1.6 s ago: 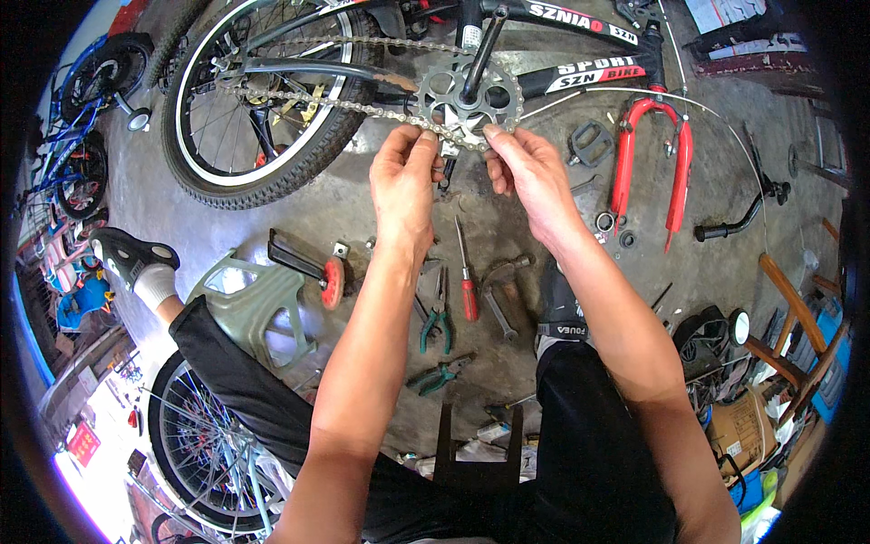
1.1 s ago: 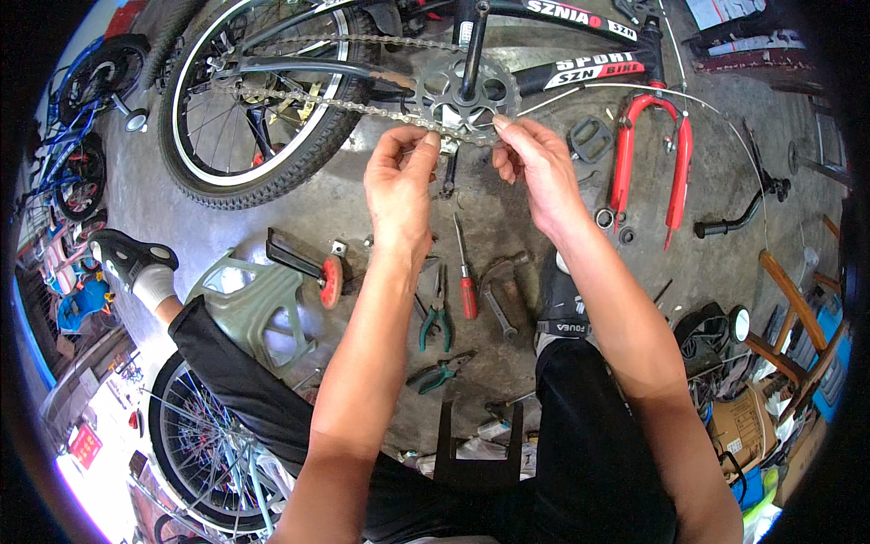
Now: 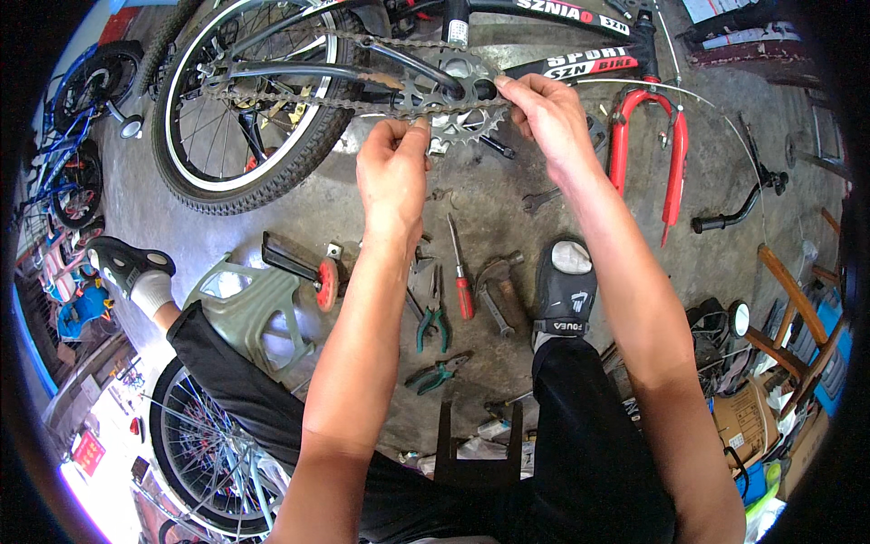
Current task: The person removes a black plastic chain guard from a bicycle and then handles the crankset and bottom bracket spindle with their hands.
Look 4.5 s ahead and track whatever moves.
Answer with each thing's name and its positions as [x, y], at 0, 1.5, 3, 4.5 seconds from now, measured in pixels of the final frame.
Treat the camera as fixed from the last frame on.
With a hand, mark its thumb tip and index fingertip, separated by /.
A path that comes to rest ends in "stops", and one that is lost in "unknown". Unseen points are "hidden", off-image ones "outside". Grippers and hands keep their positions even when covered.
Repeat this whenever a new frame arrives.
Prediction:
metal bicycle chain: [381, 109] [303, 20] stops
left hand: [422, 122]/[424, 136] [430, 183]/[434, 178] [420, 117]/[444, 105] [450, 161]/[462, 157]
right hand: [503, 81]/[507, 102] [510, 169]/[511, 159] [515, 137]/[512, 135] [450, 42]/[464, 61]

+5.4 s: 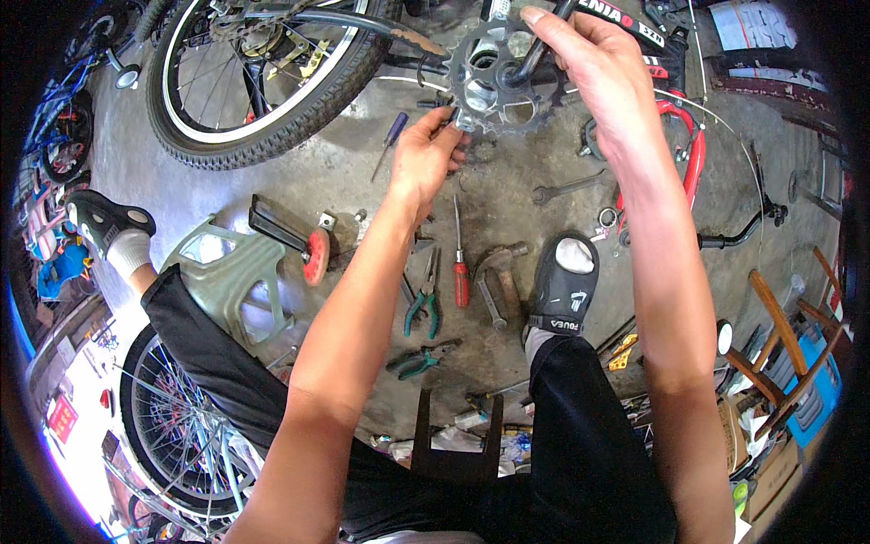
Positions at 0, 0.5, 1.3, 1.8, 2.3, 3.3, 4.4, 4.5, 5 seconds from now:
black one-piece crankset with chainring: [504, 76] [505, 101] [482, 124] [492, 151] [504, 153] [514, 179] [400, 256] [398, 222] [394, 178]
left hand: [458, 130]/[465, 121] [462, 126]/[473, 108] [475, 135]/[482, 119] [488, 121]/[479, 100] [484, 117]/[483, 107] [485, 151]/[501, 149] [400, 273]/[388, 257] [383, 241]/[375, 231] [441, 285]/[439, 269]
right hand: [531, 12]/[537, 49] [534, 48]/[567, 99] [496, 120]/[556, 146] [495, 172]/[538, 185] [519, 170]/[564, 193] [523, 235]/[535, 215] [570, 274]/[571, 255] [565, 266]/[567, 246] [542, 194]/[542, 179]

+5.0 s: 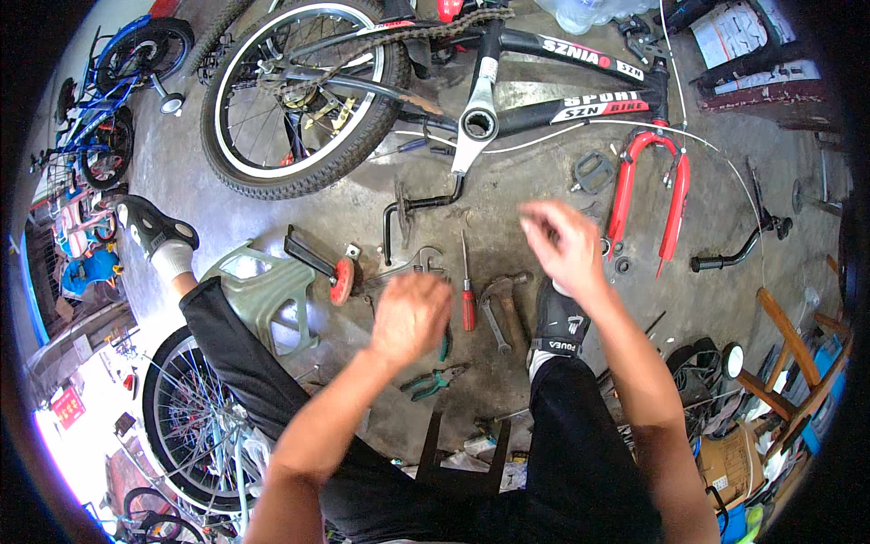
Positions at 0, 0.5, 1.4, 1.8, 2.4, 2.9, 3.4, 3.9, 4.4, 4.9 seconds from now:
black one-piece crankset with chainring: [408, 207] [408, 207] [408, 207] [408, 207] [408, 207] [408, 207] [408, 207] [405, 245] [356, 365] [297, 353]
metal bearing ring: [477, 124] [479, 124] [615, 270] [603, 253] [600, 265] [670, 260] [653, 298] hidden hidden hidden
metal bearing ring: [605, 245] [605, 245] [605, 245] [605, 245] [599, 257] [668, 262] [647, 300] hidden hidden hidden
left hand: [446, 306]/[445, 292] [500, 374]/[497, 364] [490, 359]/[488, 351] [492, 358]/[490, 351] [493, 359]/[493, 352] [493, 358]/[491, 351] [401, 263]/[395, 250] [402, 260]/[392, 251] [355, 387]/[362, 370] [294, 373]/[298, 366]
right hand: [528, 225]/[528, 212] [491, 117]/[505, 108] [618, 275]/[620, 271] [604, 255]/[606, 254] [603, 268]/[611, 270] [672, 254]/[674, 258] [647, 303]/[652, 294] [638, 287]/[642, 274] [481, 505]/[520, 426] [290, 420]/[294, 338]

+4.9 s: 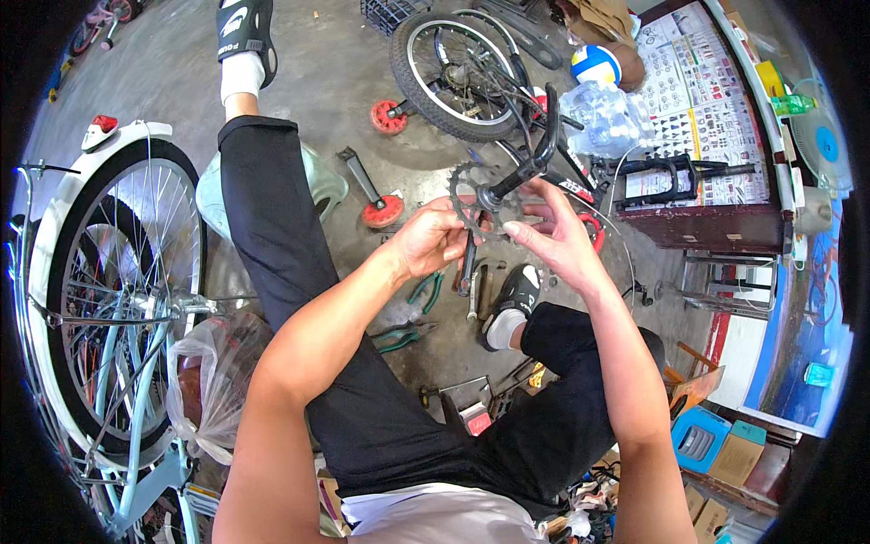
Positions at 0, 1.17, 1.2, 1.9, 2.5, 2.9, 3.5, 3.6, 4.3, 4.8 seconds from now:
black one-piece crankset with chainring: [487, 199] [476, 195] [476, 196] [479, 196] [396, 149] [422, 158] [448, 195] [449, 199] [451, 209] [456, 208]
dark threaded bearing cone nut: [554, 268] [554, 268] [554, 268] [554, 268] [554, 268] [554, 268] [554, 268] [554, 268] [554, 270] [567, 296]
left hand: [467, 214]/[484, 207] [467, 197]/[484, 215] [467, 196]/[484, 216] [462, 198]/[489, 211] [393, 162]/[398, 162] [414, 164]/[426, 167] [435, 196]/[435, 208] [435, 200]/[439, 205] [439, 209]/[435, 212] [443, 206]/[441, 221]
right hand: [509, 226]/[526, 181] [499, 240]/[508, 197] [500, 240]/[508, 198] [498, 232]/[511, 198] [554, 189]/[563, 169] [629, 192]/[628, 181] [545, 299]/[552, 296] [543, 294]/[554, 292] [543, 273]/[551, 273] [556, 295]/[562, 299]

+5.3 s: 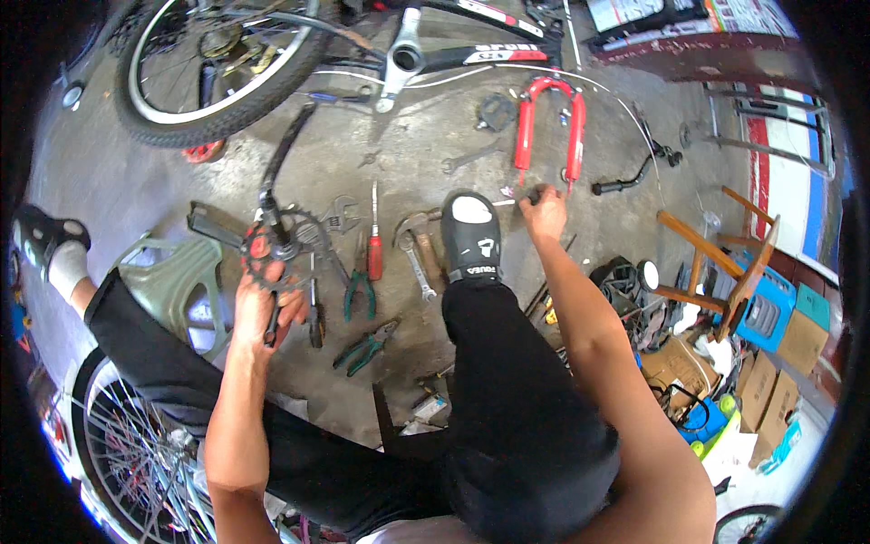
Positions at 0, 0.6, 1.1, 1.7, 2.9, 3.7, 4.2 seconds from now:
black one-piece crankset with chainring: [284, 249] [298, 232] [266, 239] [258, 268] [226, 246] [257, 255] [244, 257]
dark threaded bearing cone nut: [534, 196] [577, 210] [382, 64] [389, 109] [281, 239] [294, 250] [285, 244]
left hand: [274, 258]/[280, 263] [287, 249]/[294, 233] [241, 252]/[249, 236] [230, 274]/[246, 261] [207, 248]/[228, 248] [236, 253]/[254, 265] [217, 250]/[243, 257]
right hand: [527, 203]/[542, 190] [583, 194]/[594, 192] [451, 24]/[425, 0] [416, 59]/[379, 74] [295, 263]/[298, 193] [314, 272]/[303, 199] [313, 265]/[294, 193]

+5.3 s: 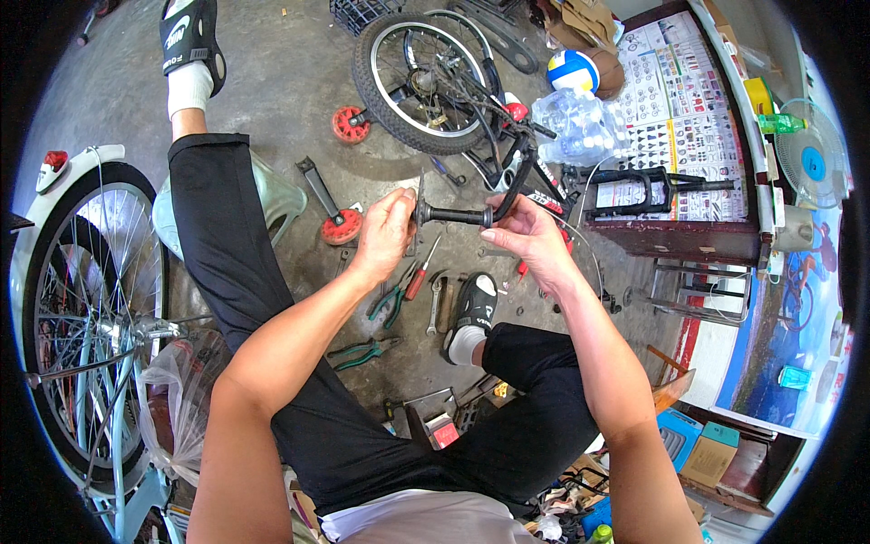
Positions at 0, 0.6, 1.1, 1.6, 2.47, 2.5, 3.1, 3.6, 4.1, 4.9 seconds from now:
right hand: [487, 234]/[490, 203] [493, 225]/[490, 206] [487, 235]/[489, 199] [486, 238]/[493, 199] [492, 232]/[495, 202] [491, 233]/[494, 200] [501, 213]/[493, 213] [491, 223]/[494, 192] [486, 228]/[492, 198] [495, 216]/[488, 204]

